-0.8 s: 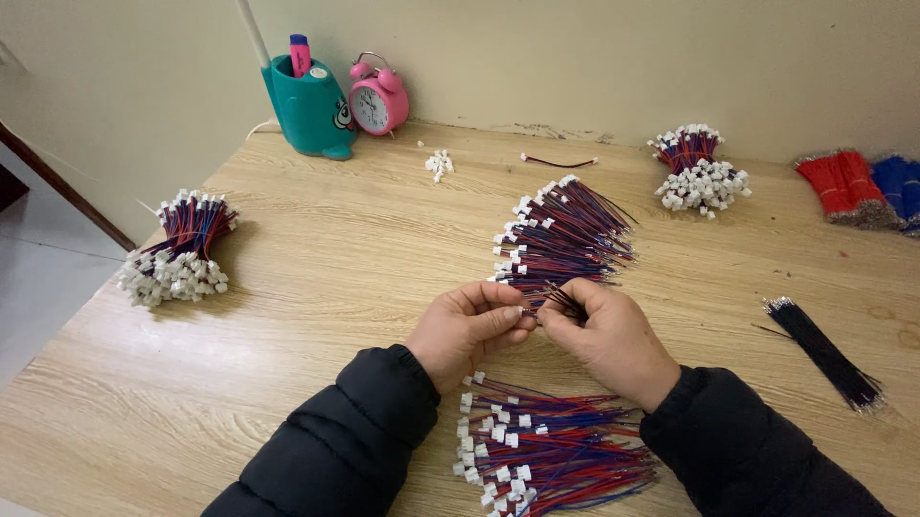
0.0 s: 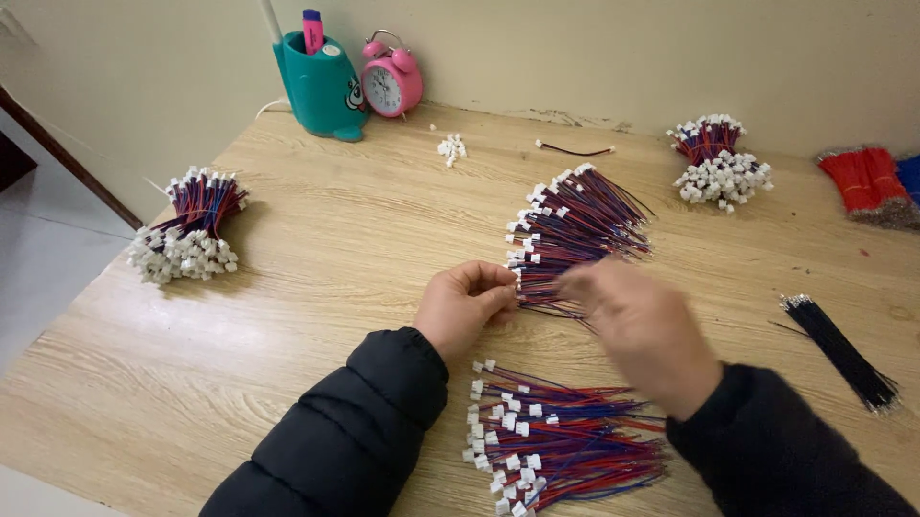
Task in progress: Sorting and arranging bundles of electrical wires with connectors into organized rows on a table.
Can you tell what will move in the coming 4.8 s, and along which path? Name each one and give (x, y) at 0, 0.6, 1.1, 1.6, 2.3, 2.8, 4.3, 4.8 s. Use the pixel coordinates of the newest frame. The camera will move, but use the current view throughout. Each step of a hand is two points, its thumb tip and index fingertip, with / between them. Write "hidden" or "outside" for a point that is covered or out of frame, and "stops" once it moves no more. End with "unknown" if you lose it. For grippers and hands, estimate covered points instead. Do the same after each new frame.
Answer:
left hand: (514, 292)/(513, 279) (518, 285)/(525, 292) (527, 296)/(535, 295) (533, 298)/(536, 300) (523, 289)/(530, 288) (525, 285)/(529, 277) (530, 293)/(534, 281) (515, 277)/(513, 267)
right hand: (572, 287)/(557, 292) (555, 337)/(567, 332) (563, 304)/(554, 308) (558, 302)/(553, 304) (555, 306)/(556, 304) (555, 308)/(559, 306) (545, 308)/(548, 313) (587, 284)/(556, 286)

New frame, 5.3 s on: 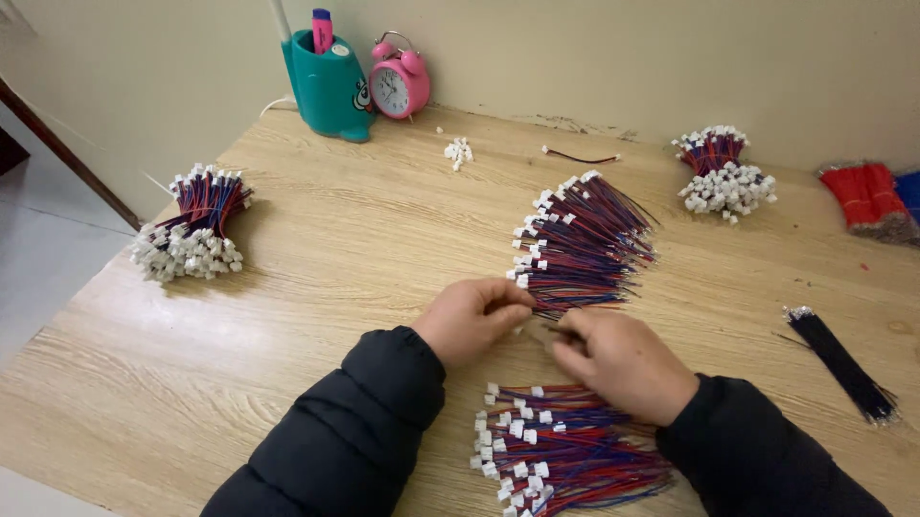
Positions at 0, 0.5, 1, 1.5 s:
small bunch of black wires: (563, 332) (575, 316) (571, 300) (571, 312)
red and blue wire with white connector: (523, 330) (538, 314) stops
right hand: (554, 348)/(564, 348) (550, 324)/(551, 322) (567, 305)/(562, 316) (552, 315)/(560, 330)

